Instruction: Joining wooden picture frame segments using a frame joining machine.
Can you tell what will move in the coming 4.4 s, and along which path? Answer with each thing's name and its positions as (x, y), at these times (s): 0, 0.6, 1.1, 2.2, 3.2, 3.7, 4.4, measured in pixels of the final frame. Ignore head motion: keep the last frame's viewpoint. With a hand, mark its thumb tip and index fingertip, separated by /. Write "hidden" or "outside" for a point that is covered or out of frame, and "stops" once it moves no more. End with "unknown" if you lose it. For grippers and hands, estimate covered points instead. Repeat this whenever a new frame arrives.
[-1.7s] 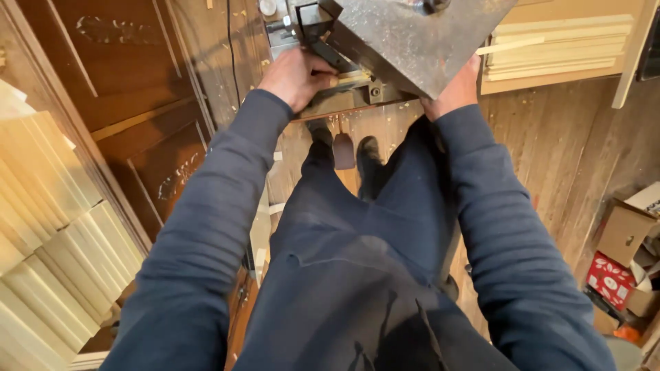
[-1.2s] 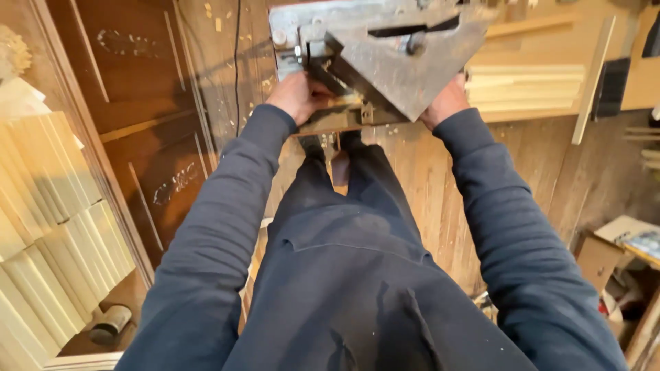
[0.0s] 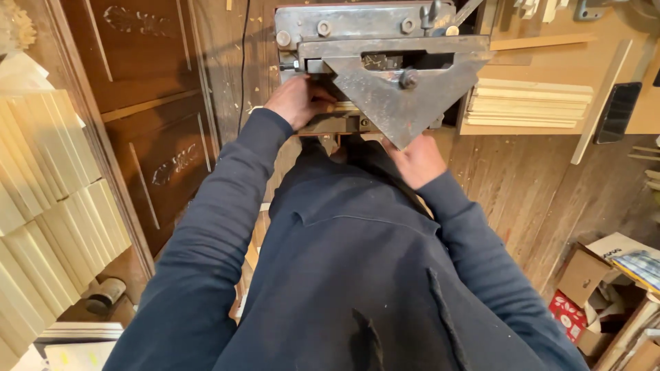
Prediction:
pale mitered wooden frame strip: (345, 109) (343, 112) (343, 113) (341, 111) (332, 108) hidden hidden
left hand: (330, 107)/(332, 101) (332, 109)/(332, 102) (331, 109)/(330, 103) (330, 107)/(328, 101) (327, 107)/(327, 99) (312, 111)/(321, 98) (330, 108)/(329, 98)
right hand: (389, 144)/(390, 135) (363, 130)/(364, 113) (364, 130)/(365, 114) (369, 136)/(369, 128) (466, 66)/(466, 66) (467, 82)/(469, 83) (458, 87)/(464, 89)

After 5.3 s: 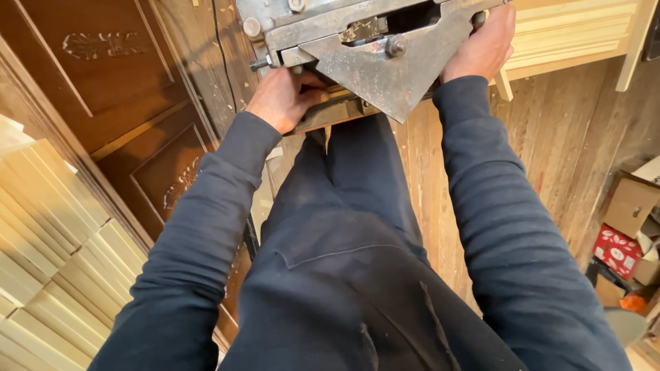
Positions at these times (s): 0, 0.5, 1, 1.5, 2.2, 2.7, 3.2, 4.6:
pale mitered wooden frame strip: (338, 95) (338, 94) (339, 94) (338, 97) (336, 102) (286, 101) (247, 163) (416, 250)
pale mitered wooden frame strip: hidden hidden hidden hidden hidden (285, 97) (247, 163) (416, 250)
thin wooden stick: (502, 82) (500, 85) (496, 84) (494, 90) (492, 100) (486, 91) hidden (451, 229)
left hand: (323, 96)/(320, 88) (322, 96)/(322, 90) (324, 93)/(323, 87) (324, 93)/(319, 86) (321, 104)/(318, 97) (272, 106)/(271, 96) (231, 140)/(256, 131) (422, 252)/(428, 232)
right hand: (482, 9)/(481, 5) (484, 8)/(481, 6) (482, 8)/(478, 7) (465, 22)/outside (466, 25)/outside (475, 9)/(488, 5) (492, 2)/(501, 5) (424, 233)/(417, 228)

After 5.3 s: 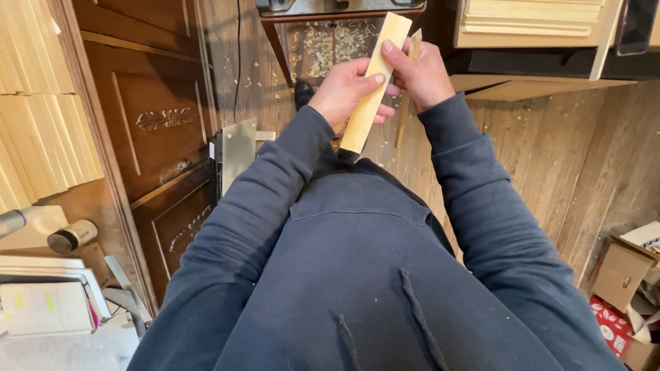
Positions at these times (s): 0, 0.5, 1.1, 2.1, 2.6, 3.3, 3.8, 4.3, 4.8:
pale mitered wooden frame strip: (375, 85) (374, 85) (374, 89) (366, 89) (358, 65) outside outside outside outside
pale mitered wooden frame strip: (375, 85) (374, 85) (374, 89) (359, 85) (348, 58) outside outside outside outside
thin wooden stick: (409, 74) (413, 59) (406, 82) (423, 97) (442, 81) (466, 63) outside outside outside
left hand: (377, 73)/(390, 69) (378, 81)/(388, 72) (376, 87)/(386, 81) (346, 89)/(361, 68) (355, 58)/(370, 56) (389, 23)/(408, 15) outside (424, 7)/outside (413, 7)/outside
right hand: (387, 44)/(383, 57) (386, 52)/(381, 60) (384, 56)/(378, 66) (384, 88)/(384, 74) (442, 38)/(438, 37) (463, 38)/(437, 49) (492, 10)/(488, 22) outside outside

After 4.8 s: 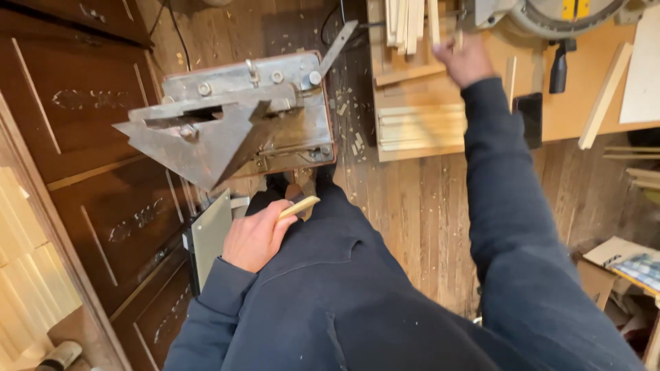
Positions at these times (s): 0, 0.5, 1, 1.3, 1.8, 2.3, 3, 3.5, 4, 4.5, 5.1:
pale mitered wooden frame strip: (294, 209) (268, 196) (207, 205) (191, 206) (160, 194) (112, 203) (163, 216) (158, 235) (210, 271) (221, 244) (144, 210)
thin wooden stick: (458, 43) (311, 183) (233, 214) (231, 221) (261, 223) (253, 212) (270, 218) (266, 222) (271, 215) (262, 226) (318, 207)
long pale wooden frame strip: hidden (343, 209) (238, 226) (225, 229) (231, 221) (220, 214) (233, 219) (230, 222) (252, 216) (256, 233) (205, 187)
left hand: (293, 220)/(287, 204) (277, 217)/(280, 197) (215, 224)/(218, 222) (205, 222)/(210, 219) (173, 209)/(163, 202) (142, 218)/(136, 217) (192, 233)/(186, 217) (173, 232)/(164, 234) (211, 269)/(215, 258) (226, 247)/(224, 249) (147, 207)/(147, 209)
right hand: (437, 44)/(447, 49) (299, 196)/(321, 186) (229, 236)/(243, 220) (228, 224)/(234, 230) (257, 228)/(268, 234) (249, 231)/(255, 218) (266, 221)/(261, 212) (260, 220)/(256, 212) (266, 218)/(268, 229) (255, 233)/(267, 226) (297, 212)/(320, 205)

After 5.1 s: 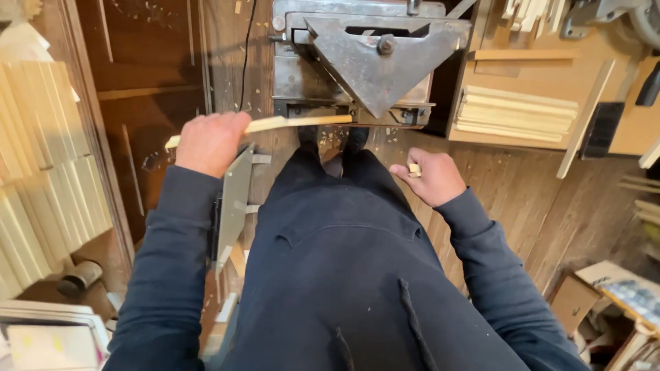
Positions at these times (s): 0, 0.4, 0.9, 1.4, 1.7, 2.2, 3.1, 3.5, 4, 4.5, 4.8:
pale mitered wooden frame strip: (235, 131) (236, 88) (248, 85) (258, 88) (252, 87) (237, 90) (243, 89) (245, 89) (243, 88) (234, 84) (232, 76)
thin wooden stick: (415, 169) (332, 177) hidden hidden hidden hidden hidden hidden hidden hidden hidden
long pale wooden frame strip: (304, 122) (296, 86) (262, 86) (263, 89) (257, 88) (242, 91) (248, 90) (250, 90) (248, 88) (227, 83) (226, 78)
left hand: (239, 129)/(238, 130) (239, 84)/(239, 85) (245, 87)/(244, 85) (229, 96)/(230, 78) (191, 98)/(184, 72) (194, 91)/(186, 82) (205, 89)/(201, 81) (208, 86)/(205, 79) (178, 81)/(178, 79) (267, 103)/(262, 93) (266, 97)/(266, 92)
right hand: (391, 170)/(416, 167) (314, 173)/(337, 177) (274, 103)/(257, 72) (296, 101)/(288, 86) (298, 106)/(292, 93) (281, 101)/(278, 95) (279, 105)/(272, 91) (281, 106)/(272, 90) (288, 103)/(278, 87) stops

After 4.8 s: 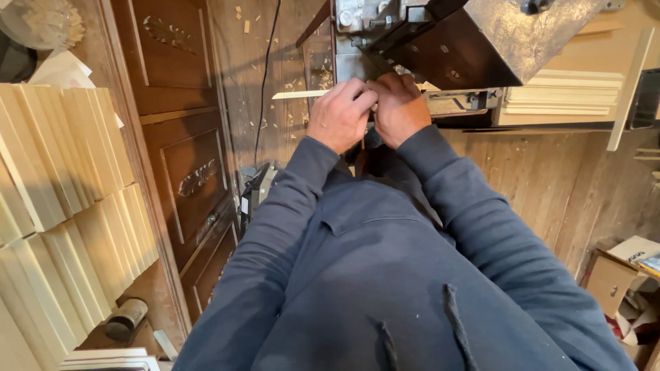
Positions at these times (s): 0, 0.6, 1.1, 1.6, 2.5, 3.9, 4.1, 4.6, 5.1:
pale mitered wooden frame strip: (330, 91) (331, 76) (340, 61) (347, 66) (359, 75) (374, 79) (375, 79) (379, 80) (389, 86)
thin wooden stick: hidden (374, 110) (375, 110) (376, 108) (362, 130) (361, 127) (362, 127) (402, 157) (399, 158)
long pale wooden frame strip: (322, 94) (347, 95) (351, 92) (336, 92) (350, 86) (348, 83) (348, 82) (358, 86) (368, 89)
left hand: (368, 106)/(371, 101) (320, 77)/(312, 79) (337, 66)/(336, 56) (355, 78)/(361, 72) (345, 70)/(353, 65) (349, 84)/(352, 76) (348, 84)/(349, 77) (366, 83)/(365, 80) (382, 83)/(382, 79)
right hand: (377, 109)/(367, 92) (378, 107)/(370, 88) (378, 107)/(370, 87) (379, 101)/(376, 87) (370, 121)/(373, 78) (371, 119)/(372, 73) (373, 120)/(374, 72) (403, 157)/(398, 141) (403, 158)/(394, 145)

